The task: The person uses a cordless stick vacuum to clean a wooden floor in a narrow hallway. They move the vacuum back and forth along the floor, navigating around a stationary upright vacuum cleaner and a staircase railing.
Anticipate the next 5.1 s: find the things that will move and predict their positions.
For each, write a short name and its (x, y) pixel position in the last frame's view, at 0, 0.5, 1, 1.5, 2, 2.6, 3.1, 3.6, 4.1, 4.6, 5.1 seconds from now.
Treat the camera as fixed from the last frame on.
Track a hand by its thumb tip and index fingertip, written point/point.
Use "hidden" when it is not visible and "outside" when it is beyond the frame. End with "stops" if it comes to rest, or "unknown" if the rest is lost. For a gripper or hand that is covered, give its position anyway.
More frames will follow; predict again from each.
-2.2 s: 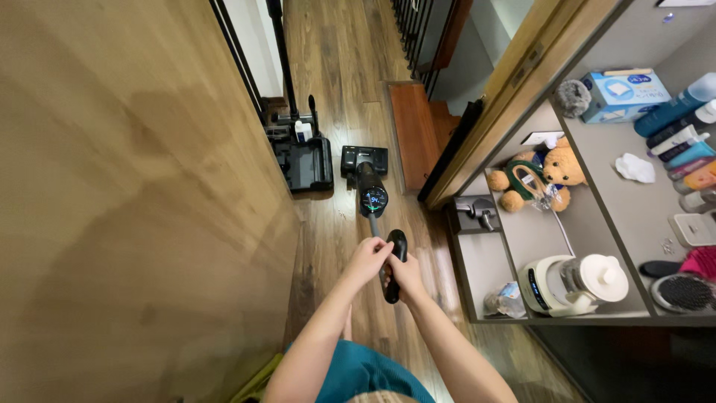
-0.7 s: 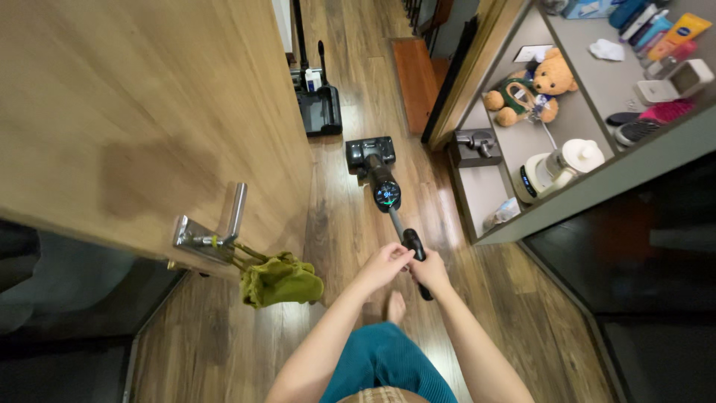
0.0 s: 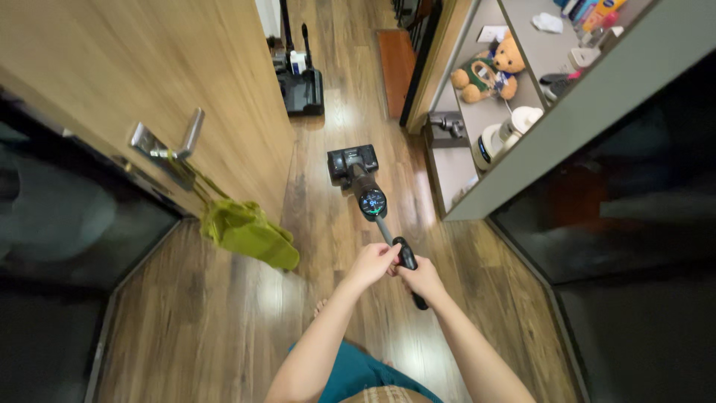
black cordless stick vacuum with round display: (373, 203) (387, 222) (352, 182) (327, 156) (322, 153) (316, 171) (319, 215) (311, 235) (298, 190) (287, 158) (273, 141)
left hand: (399, 245)/(395, 260) (421, 260)/(421, 268) (379, 229)/(377, 236) (353, 207)/(352, 211) (344, 202)/(343, 208) (334, 200)/(328, 216) (355, 248)/(346, 265) (348, 263)/(338, 280) (315, 228)/(312, 238) (301, 197)/(300, 203) (282, 178)/(281, 182)
right hand: (398, 268)/(398, 268) (426, 280)/(427, 280) (375, 236)/(385, 239) (344, 209)/(350, 208) (338, 206)/(345, 209) (332, 227)/(334, 232) (344, 272)/(344, 281) (338, 293)/(342, 296) (317, 245)/(321, 250) (305, 211)/(307, 213) (289, 188)/(285, 190)

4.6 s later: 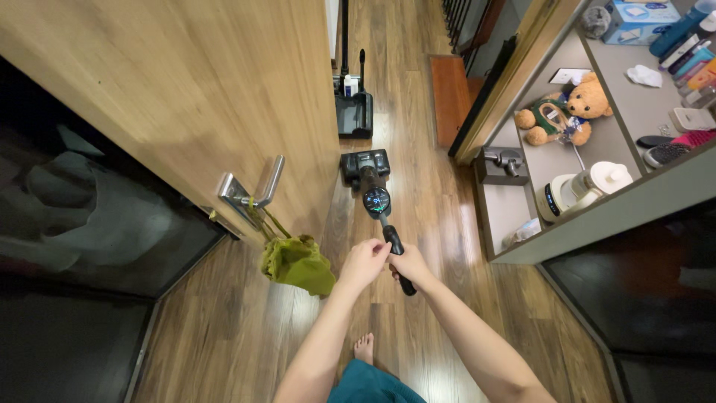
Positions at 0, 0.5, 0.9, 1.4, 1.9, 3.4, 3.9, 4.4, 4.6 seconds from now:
black cordless stick vacuum with round display: (376, 200) (358, 179) (356, 162) (367, 160) (367, 174) (412, 271) (406, 240) (408, 196) (411, 183)
left hand: (390, 245)/(384, 249) (368, 220)/(362, 221) (362, 202)/(358, 202) (375, 197)/(374, 197) (384, 215)/(379, 218) (443, 339)/(432, 346) (442, 295)/(430, 278) (430, 254)/(424, 236) (430, 240)/(422, 222)
right hand: (384, 255)/(385, 257) (366, 227)/(362, 228) (362, 206)/(357, 209) (375, 201)/(373, 205) (380, 223)/(380, 228) (436, 357)/(436, 351) (422, 291)/(417, 295) (418, 239)/(415, 240) (419, 229)/(418, 234)

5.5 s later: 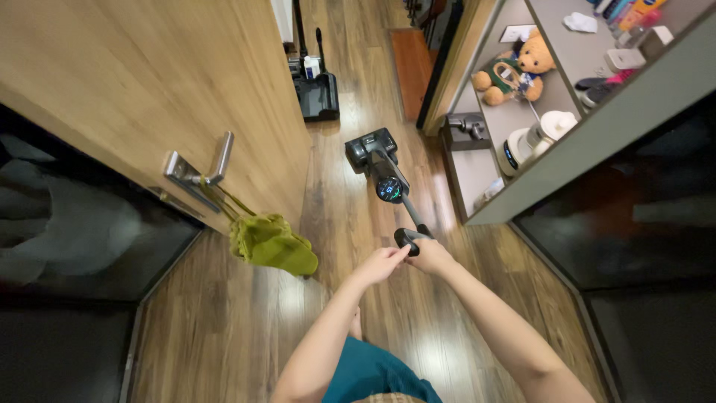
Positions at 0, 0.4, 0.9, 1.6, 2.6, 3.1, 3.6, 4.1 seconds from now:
black cordless stick vacuum with round display: (388, 188) (404, 220) (413, 233) (413, 168) (409, 142) (415, 176) (414, 162) (417, 159)
left hand: (407, 249)/(405, 261) (409, 267)/(411, 278) (430, 277)/(425, 284) (433, 224)/(429, 224) (420, 197)/(416, 196) (431, 221)/(423, 239) (431, 214)/(428, 217) (431, 213)/(430, 215)
right hand: (406, 261)/(410, 252) (416, 293)/(419, 290) (416, 287)/(416, 289) (428, 229)/(427, 229) (419, 198)/(420, 200) (422, 247)/(421, 246) (423, 220)/(425, 227) (428, 219)/(430, 224)

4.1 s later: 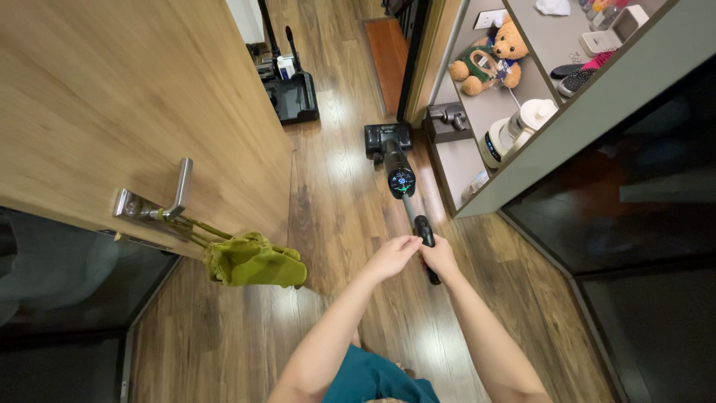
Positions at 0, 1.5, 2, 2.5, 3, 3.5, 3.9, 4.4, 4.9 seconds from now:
black cordless stick vacuum with round display: (401, 181) (402, 166) (416, 192) (417, 178) (386, 133) (373, 80) (375, 25) outside outside
left hand: (419, 241)/(418, 240) (408, 233)/(407, 233) (444, 247)/(437, 243) (453, 235)/(449, 240) (415, 189)/(411, 196) (397, 130)/(397, 135) (400, 66)/(397, 77) outside/(373, 12) outside
right hand: (417, 242)/(419, 247) (419, 228)/(424, 232) (447, 256)/(451, 258) (450, 240)/(450, 242) (411, 193)/(413, 195) (394, 132)/(395, 140) (396, 78)/(398, 81) (372, 14)/(375, 17) outside

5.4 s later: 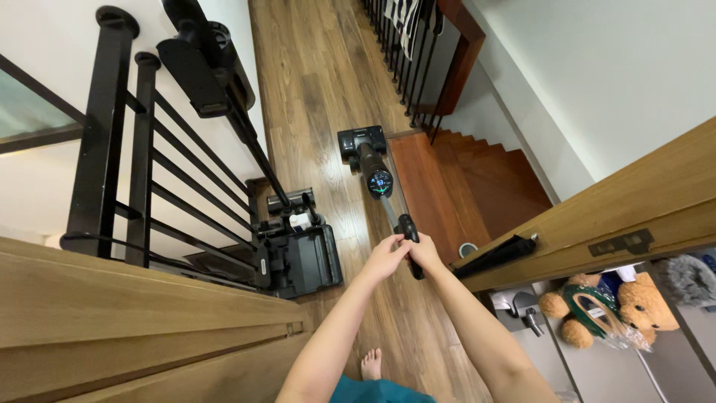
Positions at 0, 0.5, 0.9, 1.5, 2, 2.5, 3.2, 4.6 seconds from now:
black cordless stick vacuum with round display: (379, 182) (413, 238) (471, 354) outside outside outside outside (369, 339)
left hand: (408, 245)/(402, 237) (448, 303)/(445, 308) outside outside outside outside outside outside
right hand: (403, 241)/(402, 244) (441, 311)/(443, 315) outside outside outside outside outside outside

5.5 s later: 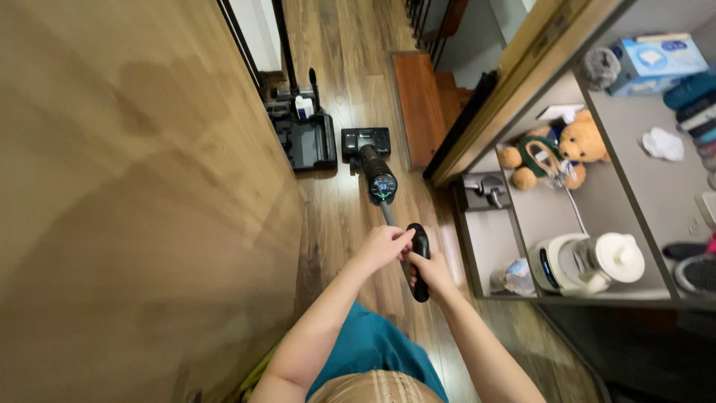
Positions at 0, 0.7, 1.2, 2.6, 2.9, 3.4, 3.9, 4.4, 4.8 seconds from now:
black cordless stick vacuum with round display: (383, 187) (384, 252) (369, 216) (339, 59) (330, 28) outside outside outside outside
left hand: (412, 230)/(408, 245) (426, 287)/(422, 311) (393, 251)/(394, 269) (358, 104)/(357, 111) (353, 73)/(351, 80) (348, 7)/(347, 17) outside outside outside
right hand: (407, 256)/(407, 260) (420, 327)/(423, 328) (391, 283)/(394, 283) (355, 108)/(358, 112) (350, 75)/(355, 81) (345, 12)/(350, 18) outside outside outside

